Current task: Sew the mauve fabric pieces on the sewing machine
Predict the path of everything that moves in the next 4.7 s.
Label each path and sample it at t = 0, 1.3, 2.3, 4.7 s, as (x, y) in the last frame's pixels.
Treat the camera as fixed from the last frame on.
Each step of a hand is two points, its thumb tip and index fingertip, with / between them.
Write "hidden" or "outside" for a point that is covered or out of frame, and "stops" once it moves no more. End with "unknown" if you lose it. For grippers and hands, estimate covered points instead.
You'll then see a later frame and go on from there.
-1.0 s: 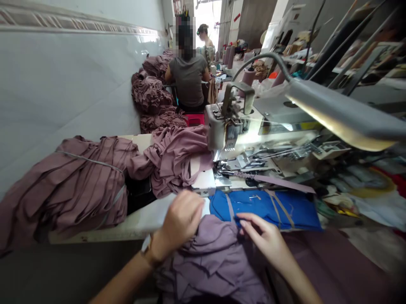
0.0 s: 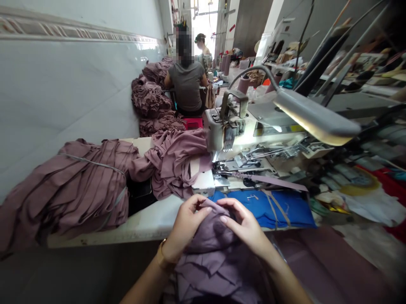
mauve fabric piece: (211, 232) (211, 224) (217, 232) (212, 212)
left hand: (211, 209)/(213, 207) (214, 192)/(225, 183) (211, 186)/(220, 178) (208, 179)/(204, 162)
right hand: (221, 216)/(218, 203) (228, 197)/(228, 194) (241, 235)/(238, 240) (241, 246)/(237, 226)

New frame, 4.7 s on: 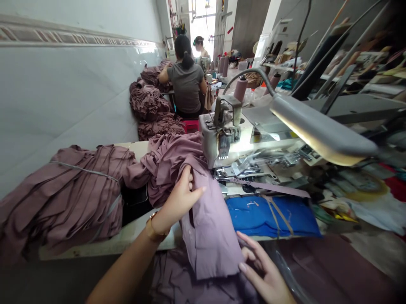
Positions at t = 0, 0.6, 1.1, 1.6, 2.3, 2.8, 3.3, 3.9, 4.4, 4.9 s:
mauve fabric piece: (208, 224) (203, 189) (198, 182) (202, 211) (194, 187) (185, 164) (171, 198) (208, 230) (204, 220) (203, 212)
right hand: (240, 260)/(237, 237) (226, 218)/(222, 219) (220, 211)/(218, 210) (231, 227)/(230, 227) (226, 212)/(223, 209) (222, 195)/(216, 186) (207, 212)/(200, 209) (224, 227)/(219, 215) (223, 216)/(226, 220) (221, 217)/(218, 216)

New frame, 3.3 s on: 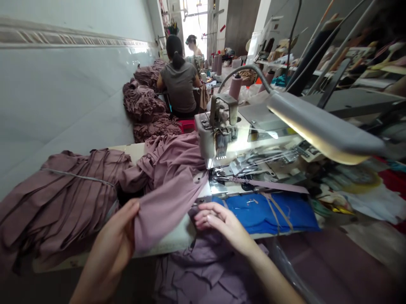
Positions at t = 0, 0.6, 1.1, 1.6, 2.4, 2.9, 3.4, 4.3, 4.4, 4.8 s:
mauve fabric piece: (170, 201) (209, 232) (204, 222) (204, 214) (205, 240) (208, 232) (208, 229) (206, 212) (202, 208) (198, 192)
left hand: (141, 200)/(144, 198) (217, 203)/(223, 195) (209, 194)/(218, 186) (195, 185)/(192, 178) (204, 227)/(226, 259) (208, 250)/(215, 244) unknown
right hand: (207, 214)/(200, 211) (225, 228)/(220, 216) (224, 217)/(227, 220) (222, 218)/(219, 217) outside unknown

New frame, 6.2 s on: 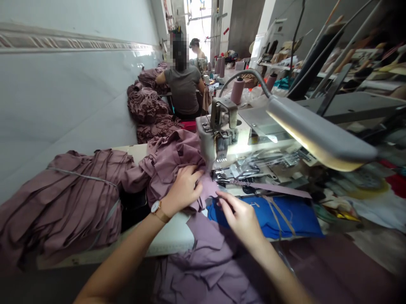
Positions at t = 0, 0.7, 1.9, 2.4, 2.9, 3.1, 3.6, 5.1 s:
mauve fabric piece: (185, 165) (177, 159) (173, 158) (173, 158) (173, 158) (173, 158) (173, 158) hidden
mauve fabric piece: (208, 241) (203, 240) (207, 238) (210, 242) (203, 235) (207, 229) (205, 234) (198, 196)
left hand: (200, 182)/(206, 172) (193, 182)/(196, 171) (212, 204)/(224, 193) (208, 198)/(219, 191) (204, 191)/(212, 185) (235, 274)/(236, 279) (206, 258)/(202, 232) (192, 153)/(198, 155)
right hand: (222, 201)/(215, 192) (210, 221)/(208, 221) (225, 206)/(225, 193) (234, 239)/(233, 243) (229, 228)/(233, 234) (235, 239)/(241, 246) (240, 280)/(235, 266) (223, 225)/(219, 222)

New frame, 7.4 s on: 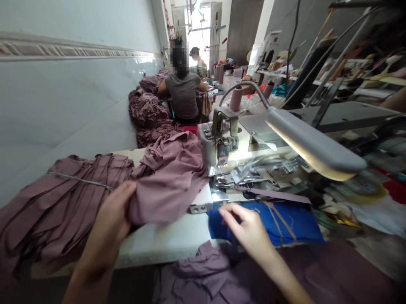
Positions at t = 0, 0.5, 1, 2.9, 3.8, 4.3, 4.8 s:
mauve fabric piece: (188, 197) (191, 231) (204, 233) (202, 237) (205, 208) (195, 197) (194, 185)
right hand: (219, 210)/(215, 211) (208, 224)/(211, 228) (217, 206)/(215, 189) outside/(228, 303) (227, 232)/(233, 241) (218, 212)/(220, 216) (211, 221)/(208, 222)

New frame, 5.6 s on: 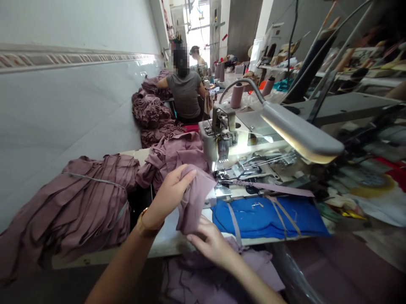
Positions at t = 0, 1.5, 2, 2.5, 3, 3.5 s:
mauve fabric piece: (193, 193) (197, 174) (187, 169) (185, 171) (180, 174) (180, 174)
mauve fabric piece: hidden (209, 256) (209, 256) (209, 256) (214, 258) (218, 234)
left hand: (196, 171)/(197, 177) (203, 186)/(212, 171) (207, 191)/(217, 185) (192, 195)/(203, 184) (214, 244)/(212, 245) (214, 196)/(219, 195)
right hand: (187, 236)/(185, 240) (227, 200)/(221, 192) (223, 200)/(216, 186) (224, 235)/(218, 232) (223, 265)/(217, 241) (221, 208)/(227, 216)

